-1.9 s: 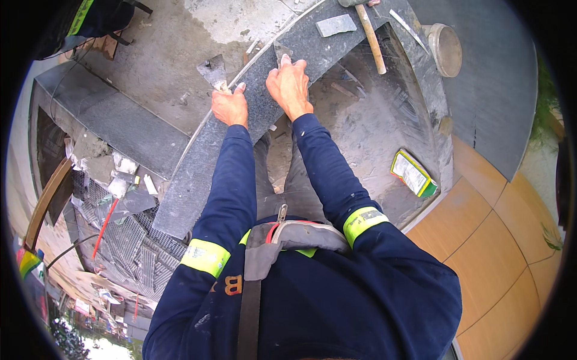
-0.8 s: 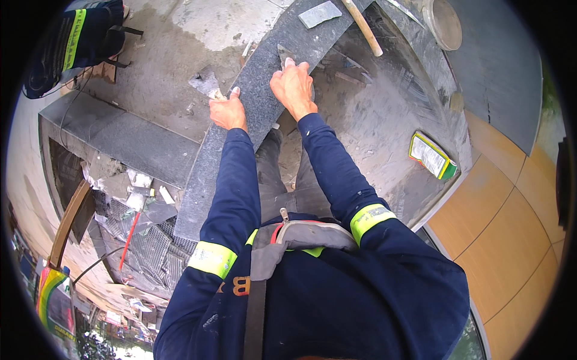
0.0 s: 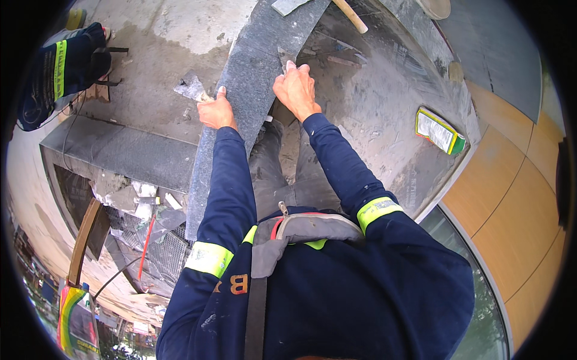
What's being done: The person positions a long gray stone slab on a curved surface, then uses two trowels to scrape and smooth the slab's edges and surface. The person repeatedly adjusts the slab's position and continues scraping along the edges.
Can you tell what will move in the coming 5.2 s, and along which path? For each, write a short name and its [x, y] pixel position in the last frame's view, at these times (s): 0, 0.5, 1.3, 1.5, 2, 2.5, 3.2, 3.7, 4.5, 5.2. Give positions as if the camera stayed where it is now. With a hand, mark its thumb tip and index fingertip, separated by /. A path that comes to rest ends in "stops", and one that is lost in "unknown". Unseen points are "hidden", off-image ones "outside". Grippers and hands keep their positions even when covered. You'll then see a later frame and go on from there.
long gray stone slab: [225, 121] [225, 121] [234, 112] [233, 108] [243, 118] [243, 118] [243, 118] [225, 135] [228, 128] [225, 128]
wide wooden-handled scraper trowel: [196, 92] [194, 92] [189, 97] [186, 95] [290, 20] [307, 63] [295, 5] [293, 9] stops
wooden-handled scraper trowel with dark edge: [286, 61] [262, 96] [387, 3] outside [317, 29] [353, 13] [357, 37] [313, 60] [304, 58] [309, 56]
left hand: [222, 89]/[208, 104] [222, 89]/[208, 105] [216, 96]/[200, 111] [214, 95]/[194, 108] [299, 40]/[289, 40] [313, 78]/[298, 77] [300, 30]/[282, 34] [224, 197]/[241, 194] [212, 181]/[231, 183] [216, 174]/[236, 178]
right hand: [280, 80]/[289, 72] [270, 107]/[271, 94] [379, 15]/[388, 9] [379, 6]/outside [330, 44]/[326, 34] [361, 32]/[353, 24] [350, 54]/[356, 55] [293, 73]/[304, 72] [277, 71]/[294, 68] [282, 70]/[297, 67]

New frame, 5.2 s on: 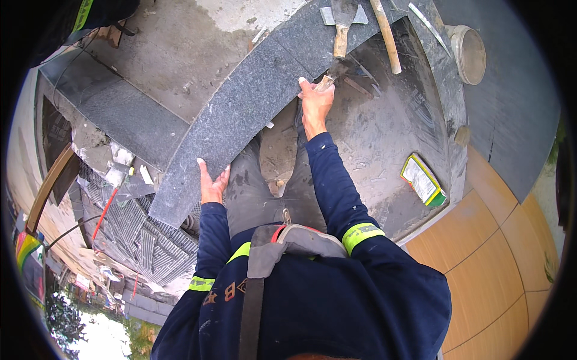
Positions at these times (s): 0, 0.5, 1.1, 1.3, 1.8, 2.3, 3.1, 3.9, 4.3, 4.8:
wooden-handled scraper trowel with dark edge: [333, 76] [306, 48] [279, 42] [291, 51] [325, 84] [294, 38] [292, 51] [299, 81] [291, 91] [274, 44]
left hand: [197, 162]/[215, 171] [199, 162]/[215, 166] [201, 160]/[217, 163] [201, 160]/[216, 163] [199, 159]/[213, 162] [201, 159]/[217, 164] [204, 159]/[223, 165] stops
right hand: [300, 80]/[316, 82] [323, 57]/[325, 51] [298, 49]/[295, 44] [308, 57]/[301, 50] [337, 90]/[333, 83] [303, 48]/[308, 45] [298, 68]/[303, 66] [305, 100]/[306, 95] [300, 106]/[302, 101] [273, 69]/[280, 61]

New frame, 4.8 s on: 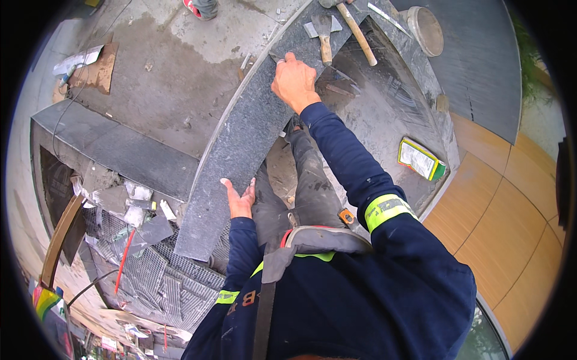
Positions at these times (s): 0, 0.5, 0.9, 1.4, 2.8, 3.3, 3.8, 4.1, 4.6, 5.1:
long gray stone slab: [236, 148] [240, 138] [243, 137] [243, 134] [238, 142] [230, 165] [230, 159] [235, 155] [236, 144] [229, 157]
wooden-handled scraper trowel with dark edge: [277, 59] [332, 100] [321, 91] [322, 88] [240, 86] [248, 83] [246, 84] [245, 84] [237, 86] [237, 87]
left hand: [221, 180]/[245, 185] [218, 180]/[245, 184] [215, 182]/[241, 187] [214, 185]/[235, 188] [221, 181]/[238, 183] [224, 179]/[239, 182] [223, 179]/[239, 183] [223, 178]/[241, 181] [227, 163]/[243, 164] [228, 163]/[243, 168]
right hand: [280, 80]/[284, 73] [315, 100]/[316, 111] [296, 88]/[303, 94] [296, 86]/[303, 92] [260, 97]/[258, 86] [262, 95]/[265, 84] [262, 96]/[262, 83] [261, 97]/[260, 85] [257, 88]/[256, 85] [258, 97]/[256, 84]

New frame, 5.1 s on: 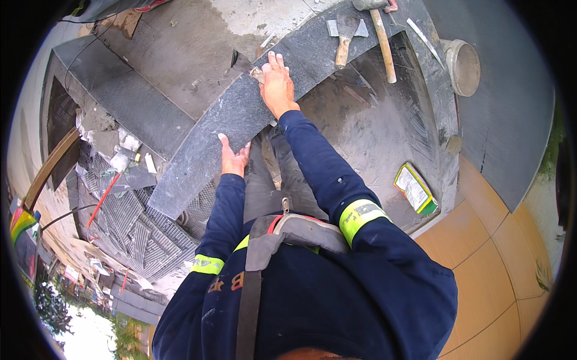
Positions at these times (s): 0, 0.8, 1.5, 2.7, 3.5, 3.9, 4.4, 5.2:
long gray stone slab: [221, 130] [223, 130] [220, 131] [221, 135] [221, 135] [221, 134] [219, 134] [216, 143]
wooden-handled scraper trowel with dark edge: [246, 66] [249, 66] [248, 66] [254, 65] [252, 65] [252, 65] [255, 65] [259, 64]
left hand: [221, 135]/[236, 143] [227, 133]/[237, 138] [229, 132]/[236, 139] [231, 131]/[237, 139] stops

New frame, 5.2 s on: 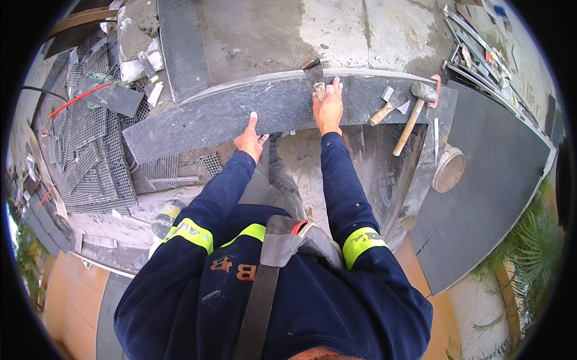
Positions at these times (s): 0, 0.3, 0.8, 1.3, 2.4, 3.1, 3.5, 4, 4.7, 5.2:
long gray stone slab: [230, 115] [232, 115] [232, 115] [241, 108] [245, 111] [247, 104] [253, 100] [254, 102] [252, 102] [236, 117]
wooden-handled scraper trowel with dark edge: [316, 76] [320, 76] [322, 77] [315, 78] [340, 100] [362, 111] [375, 97] [366, 80] [370, 81] [376, 84]
right hand: [316, 96]/[325, 88] [318, 93]/[328, 88] [319, 94]/[329, 89] [315, 95]/[326, 89] [349, 110]/[351, 111] [358, 119]/[355, 116] [356, 99]/[367, 107] [339, 87]/[364, 94] [343, 89]/[368, 96] [346, 90]/[373, 97]

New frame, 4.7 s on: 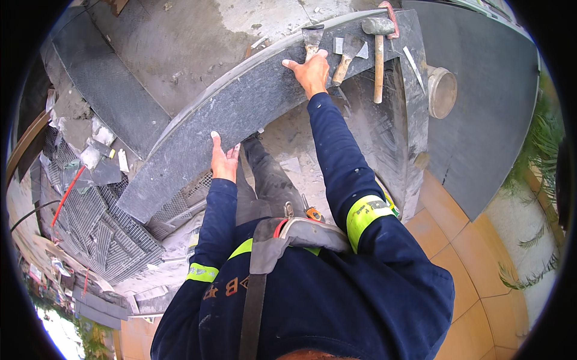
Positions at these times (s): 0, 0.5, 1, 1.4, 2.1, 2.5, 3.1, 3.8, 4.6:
long gray stone slab: [207, 123] [202, 143] [212, 123] [209, 121] [212, 128] [208, 135] [190, 151] stops
wide wooden-handled scraper trowel: [348, 54] [348, 54] [348, 54] [348, 54] [342, 53] [357, 53] [139, 157] [137, 157] [146, 142]
wooden-handled scraper trowel with dark edge: [312, 41] [320, 40] [321, 51] [414, 59] [407, 52] [407, 52] hidden hidden hidden
left hand: [213, 134]/[219, 144] [220, 128]/[224, 148] [212, 133]/[217, 139] [205, 136]/[212, 144] [209, 138]/[214, 150] [219, 129]/[224, 151] [222, 124]/[227, 150] stops
right hand: [286, 64]/[318, 57] [292, 62]/[324, 55] [306, 61]/[321, 64] [401, 57]/[408, 64] [339, 70]/[350, 73] [347, 62]/[351, 61] [147, 143]/[142, 139] [145, 144]/[140, 142] [151, 129]/[145, 128]

